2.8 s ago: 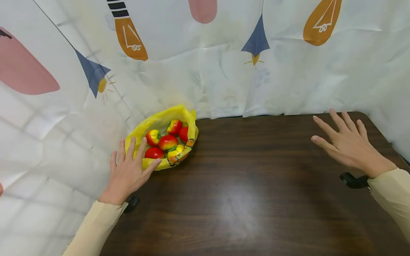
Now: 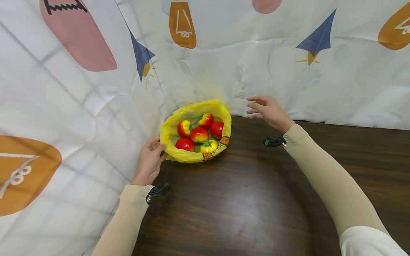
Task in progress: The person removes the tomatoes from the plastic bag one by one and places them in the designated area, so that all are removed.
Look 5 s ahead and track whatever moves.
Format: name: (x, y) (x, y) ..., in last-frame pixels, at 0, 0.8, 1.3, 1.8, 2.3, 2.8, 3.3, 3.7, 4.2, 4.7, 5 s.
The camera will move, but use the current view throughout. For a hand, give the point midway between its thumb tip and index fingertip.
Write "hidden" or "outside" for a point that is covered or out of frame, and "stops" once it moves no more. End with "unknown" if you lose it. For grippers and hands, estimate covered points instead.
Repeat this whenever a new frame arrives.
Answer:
yellow plastic bag: (196, 132) (196, 132) (197, 133) (199, 135) (203, 136) (209, 137) (217, 139) (224, 141) (235, 146) (246, 152) (252, 157)
red tomato: (217, 129) (217, 129) (217, 130) (219, 131) (223, 133) (229, 136) (239, 139) (247, 142) (259, 147) (272, 156) (280, 161)
yellow-red tomato with green stem: (209, 147) (209, 147) (208, 148) (209, 150) (213, 151) (218, 154) (226, 158) (233, 160) (243, 167) (254, 175) (260, 180)
left hand: (155, 140) (155, 141) (155, 142) (156, 141) (159, 141) (164, 142) (171, 142) (179, 143) (189, 144) (199, 147) (205, 149)
right hand: (243, 100) (221, 99) (214, 102) (217, 106) (224, 108) (231, 111) (242, 115) (252, 118) (266, 125) (283, 135) (291, 142)

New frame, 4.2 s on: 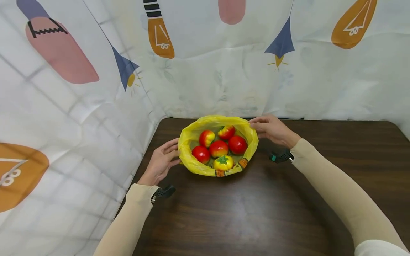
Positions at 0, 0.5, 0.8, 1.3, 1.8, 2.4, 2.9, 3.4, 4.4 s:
yellow plastic bag: (218, 146) (229, 151) (235, 155) (245, 163) (253, 170) (252, 170) (252, 169) (251, 169) (255, 169)
red tomato: (238, 145) (249, 152) (256, 156) (266, 166) (274, 174) stops
yellow-red tomato with green stem: (224, 164) (234, 170) (238, 175) (247, 184) (252, 191) stops
left hand: (173, 145) (182, 148) (187, 150) (196, 153) (204, 155) (205, 154) stops
right hand: (244, 124) (258, 132) (266, 138) (280, 150) (292, 162) (297, 152) (274, 152) (254, 162) (266, 167)

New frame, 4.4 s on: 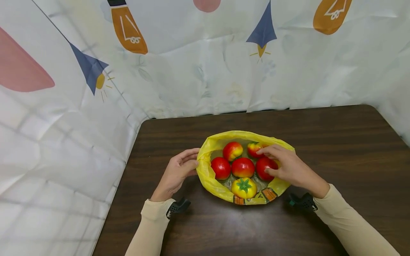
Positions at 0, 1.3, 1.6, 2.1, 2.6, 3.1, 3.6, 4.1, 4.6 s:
red tomato: (266, 169) (267, 170) (267, 170) (267, 167) (269, 159) (282, 148) (303, 138) (316, 135) (314, 136)
right hand: (256, 165) (258, 170) (259, 170) (261, 167) (267, 158) (283, 146) (307, 136) (319, 133) (318, 134)

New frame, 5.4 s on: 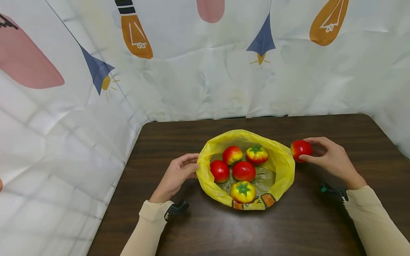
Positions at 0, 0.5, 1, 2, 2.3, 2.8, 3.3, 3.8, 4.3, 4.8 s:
red tomato: (301, 151) (298, 153) (299, 154) (293, 153) stops
right hand: (300, 150) (296, 153) (296, 153) (301, 148) (306, 141) (291, 148) (266, 167) (250, 182) (246, 185) (241, 193)

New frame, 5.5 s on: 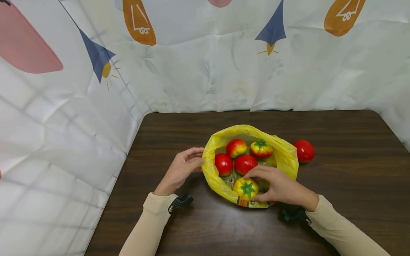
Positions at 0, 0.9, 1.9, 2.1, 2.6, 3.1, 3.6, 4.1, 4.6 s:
yellow-red tomato with green stem: (245, 189) (246, 187) (260, 168) (265, 162) (279, 150) (290, 145) (309, 140) (323, 141) (328, 143)
right hand: (243, 192) (246, 190) (261, 171) (268, 166) (283, 153) (294, 147) (314, 144) (326, 144) (333, 145)

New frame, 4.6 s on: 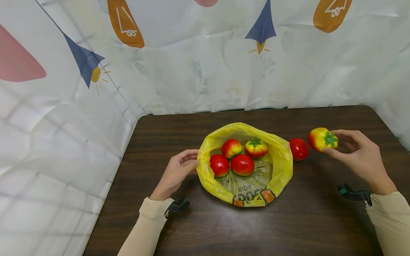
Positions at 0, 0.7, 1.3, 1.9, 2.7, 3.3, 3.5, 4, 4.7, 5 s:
right hand: (327, 142) (328, 146) (325, 148) (324, 149) (332, 146) (331, 139) (326, 137) (301, 142) (271, 146) (258, 150)

